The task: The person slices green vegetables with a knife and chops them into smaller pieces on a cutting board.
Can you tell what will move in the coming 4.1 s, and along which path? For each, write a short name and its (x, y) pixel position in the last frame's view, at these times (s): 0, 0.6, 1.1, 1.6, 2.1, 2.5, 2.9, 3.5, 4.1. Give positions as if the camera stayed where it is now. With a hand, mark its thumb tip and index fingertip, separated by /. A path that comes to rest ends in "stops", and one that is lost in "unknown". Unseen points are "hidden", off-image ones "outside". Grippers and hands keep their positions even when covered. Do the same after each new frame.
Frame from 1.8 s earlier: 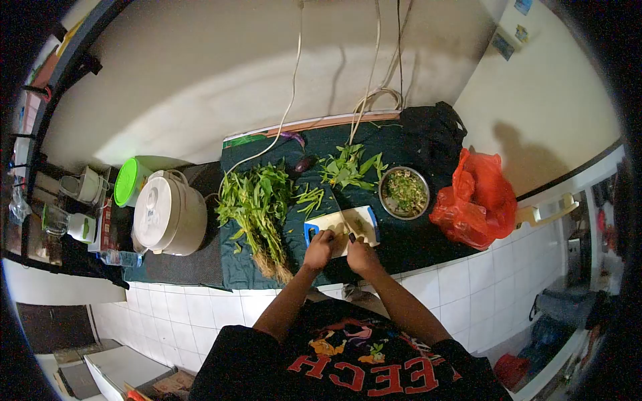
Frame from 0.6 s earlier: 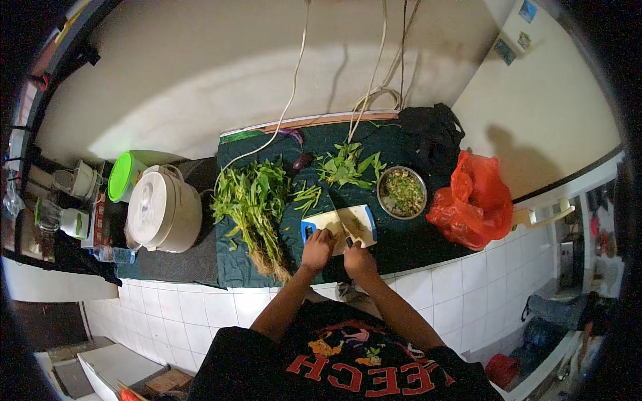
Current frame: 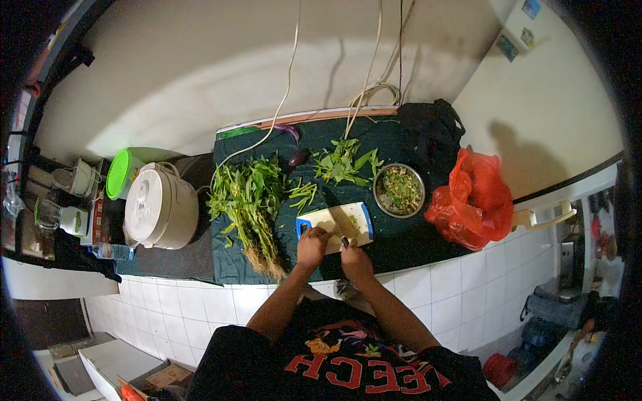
black-handled kitchen knife: (336, 223) (336, 228) (334, 228) (331, 221) (332, 230) (330, 227) (330, 230) (328, 228) (342, 240)
left hand: (324, 240)/(331, 233) (325, 236)/(322, 228) (326, 235)/(320, 226) (325, 236)/(320, 228) (325, 237)/(318, 230) (326, 236)/(319, 231) (325, 236)/(317, 231) (326, 242)/(322, 238) (331, 240)/(326, 232)
right hand: (343, 250)/(353, 250) (341, 251)/(351, 249) (340, 251)/(350, 250) (337, 249)/(346, 245) (337, 254)/(345, 253) (333, 254)/(342, 250) (332, 255)/(341, 250) (334, 253)/(344, 249) (352, 264)/(362, 263)

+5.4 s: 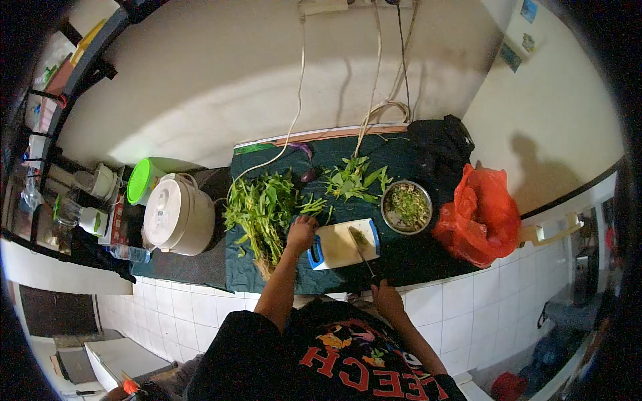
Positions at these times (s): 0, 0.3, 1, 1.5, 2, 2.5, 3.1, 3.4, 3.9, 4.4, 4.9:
black-handled kitchen knife: (365, 261) (365, 261) (360, 265) (366, 257) (360, 245) (356, 241) (356, 251) (355, 246) (353, 242) (349, 237) (349, 243)
short green vegetable stem: (312, 214) (311, 215) (324, 233) (348, 241) (347, 243) (345, 244) stops
left hand: (315, 227)/(314, 223) (309, 224)/(305, 214) (322, 238)/(322, 228) (341, 257)/(352, 236) (338, 260)/(349, 237) (338, 262)/(348, 240) (338, 259)/(345, 236) (338, 255)/(347, 234) (340, 255)/(345, 233) (342, 251)/(342, 242) (335, 258)/(339, 245)
right hand: (373, 287)/(383, 287) (374, 287)/(384, 288) (367, 290)/(377, 288) (367, 279)/(377, 279) (365, 268)/(374, 268) (360, 267)/(370, 268) (359, 271)/(369, 272) (358, 268)/(367, 267) (356, 268)/(366, 268) (356, 264)/(366, 263) (353, 266)/(361, 268)

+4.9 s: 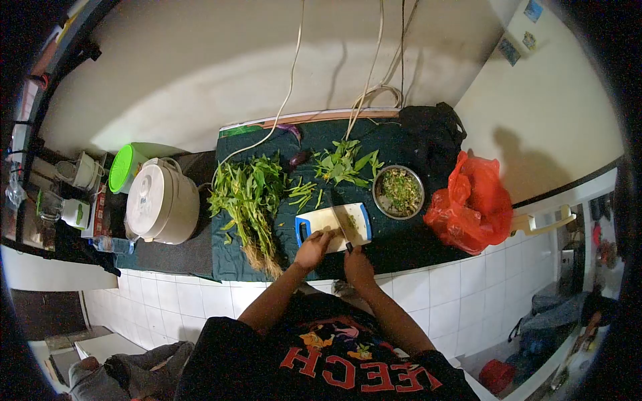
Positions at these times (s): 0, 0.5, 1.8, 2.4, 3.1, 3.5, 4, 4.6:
black-handled kitchen knife: (341, 228) (338, 222) (335, 225) (333, 222) (330, 224) (328, 221) (337, 226) (353, 249)
left hand: (326, 243)/(331, 230) (329, 239)/(331, 229) (330, 236)/(313, 209) (332, 235)/(304, 204) (330, 236)/(305, 206) unknown
right hand: (346, 252)/(354, 254) (345, 248)/(354, 249) (342, 250)/(352, 252) (343, 247)/(352, 247) (338, 249)/(347, 250) (334, 246)/(344, 246) (345, 251)/(354, 252) (360, 281)/(372, 275)

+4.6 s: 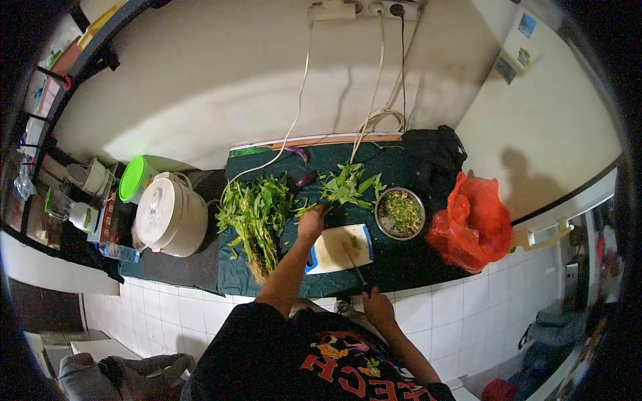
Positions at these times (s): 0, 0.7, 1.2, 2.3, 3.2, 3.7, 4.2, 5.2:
black-handled kitchen knife: (355, 268) (353, 270) (351, 275) (354, 258) (349, 245) (344, 240) (344, 246) (340, 242)
short green vegetable stem: hidden (303, 218) (307, 229) (338, 245) (336, 249) stops
left hand: (324, 216)/(323, 211) (304, 227)/(304, 219) (308, 234)/(308, 220) (330, 259)/(339, 243) (332, 252)/(332, 237) (328, 261)/(336, 242) (330, 256)/(334, 244) (328, 255)/(305, 227)
right hand: (361, 298)/(372, 292) (357, 300)/(368, 296) (358, 302)/(368, 297) (355, 283)/(367, 282) (350, 268)/(361, 268) (349, 265)/(359, 265) (347, 269)/(356, 270) (342, 265)/(352, 268)

